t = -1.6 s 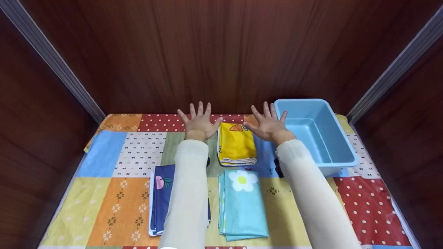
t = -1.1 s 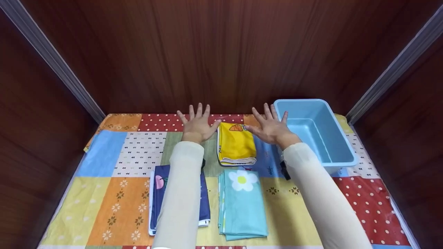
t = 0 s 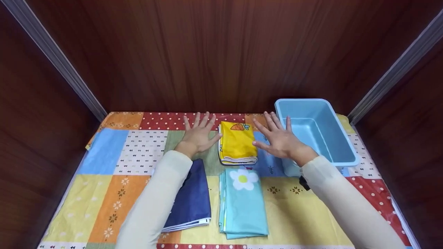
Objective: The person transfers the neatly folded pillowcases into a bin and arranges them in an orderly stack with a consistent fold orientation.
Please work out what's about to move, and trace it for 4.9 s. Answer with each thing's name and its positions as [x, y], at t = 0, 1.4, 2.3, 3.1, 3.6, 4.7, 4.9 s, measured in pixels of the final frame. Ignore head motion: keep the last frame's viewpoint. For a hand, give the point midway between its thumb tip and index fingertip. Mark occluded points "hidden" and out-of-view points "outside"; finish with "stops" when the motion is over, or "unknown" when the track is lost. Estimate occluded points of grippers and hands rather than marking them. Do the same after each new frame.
left hand: [221, 124] [222, 151] [226, 171] [227, 179] stops
right hand: [256, 129] [259, 159] [259, 173] [262, 180] [261, 182] stops

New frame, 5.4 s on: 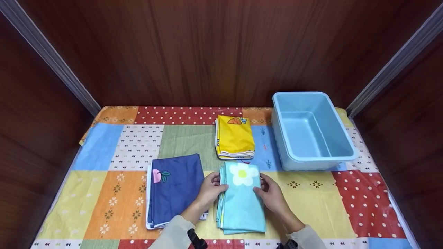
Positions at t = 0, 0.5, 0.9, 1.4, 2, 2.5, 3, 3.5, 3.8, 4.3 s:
folded teal pillowcase with daisy: [242, 196] [241, 194] [240, 192] [241, 192] [241, 192] [242, 192] [243, 190] [244, 185] [246, 182] [250, 175]
left hand: [230, 177] [229, 173] [227, 171] [231, 173] [236, 179] [234, 179] [236, 176] [236, 171] [236, 167] [240, 160]
right hand: [260, 178] [261, 177] [259, 178] [254, 181] [251, 185] unknown

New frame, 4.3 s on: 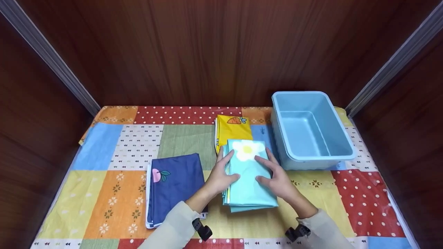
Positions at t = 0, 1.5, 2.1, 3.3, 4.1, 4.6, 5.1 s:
folded teal pillowcase with daisy: [249, 174] [268, 155] [282, 150] [308, 133] [316, 122] [319, 119] [320, 120]
left hand: [239, 160] [258, 139] [271, 133] [294, 115] [299, 105] [301, 104] [303, 109]
right hand: [259, 165] [279, 146] [294, 140] [320, 123] [330, 111] [333, 106] [333, 106]

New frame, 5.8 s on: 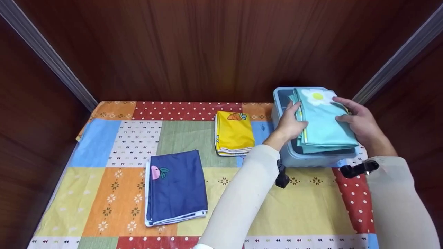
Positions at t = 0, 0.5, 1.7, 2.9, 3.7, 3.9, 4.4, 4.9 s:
folded teal pillowcase with daisy: [323, 120] [303, 138] stops
left hand: [307, 109] [302, 108] [293, 107] [246, 108] [233, 110] [228, 111] [224, 121] [224, 131]
right hand: [336, 105] [342, 106] [328, 104] [293, 109] [264, 109] [260, 112] [251, 121] [253, 130]

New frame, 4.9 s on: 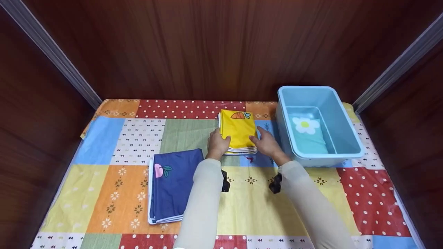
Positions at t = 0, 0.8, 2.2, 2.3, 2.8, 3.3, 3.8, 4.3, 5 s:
folded yellow pillowcase with carrot: [238, 132] [238, 133] [239, 141] stops
left hand: [227, 130] [227, 137] [225, 135] [226, 135] [232, 140] [228, 135] [229, 132] [234, 136] [235, 139]
right hand: [257, 129] [256, 141] [260, 136] [259, 136] [258, 140] [257, 138] [257, 136] [251, 140] [250, 143]

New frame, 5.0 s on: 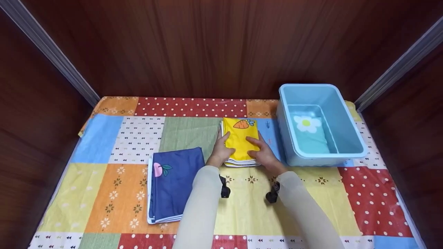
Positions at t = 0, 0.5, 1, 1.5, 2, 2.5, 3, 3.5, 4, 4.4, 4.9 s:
folded yellow pillowcase with carrot: [241, 142] [241, 141] [241, 141] [243, 138] [243, 135] [243, 134] [243, 132] [242, 131] [245, 128] [248, 125] [252, 120]
left hand: [235, 138] [235, 138] [235, 136] [236, 133] [236, 130] [235, 128] [235, 127] [234, 125] [236, 123] [239, 118] [243, 113]
right hand: [251, 141] [251, 141] [252, 141] [253, 137] [255, 134] [255, 132] [255, 130] [255, 129] [259, 127] [262, 123] [268, 119]

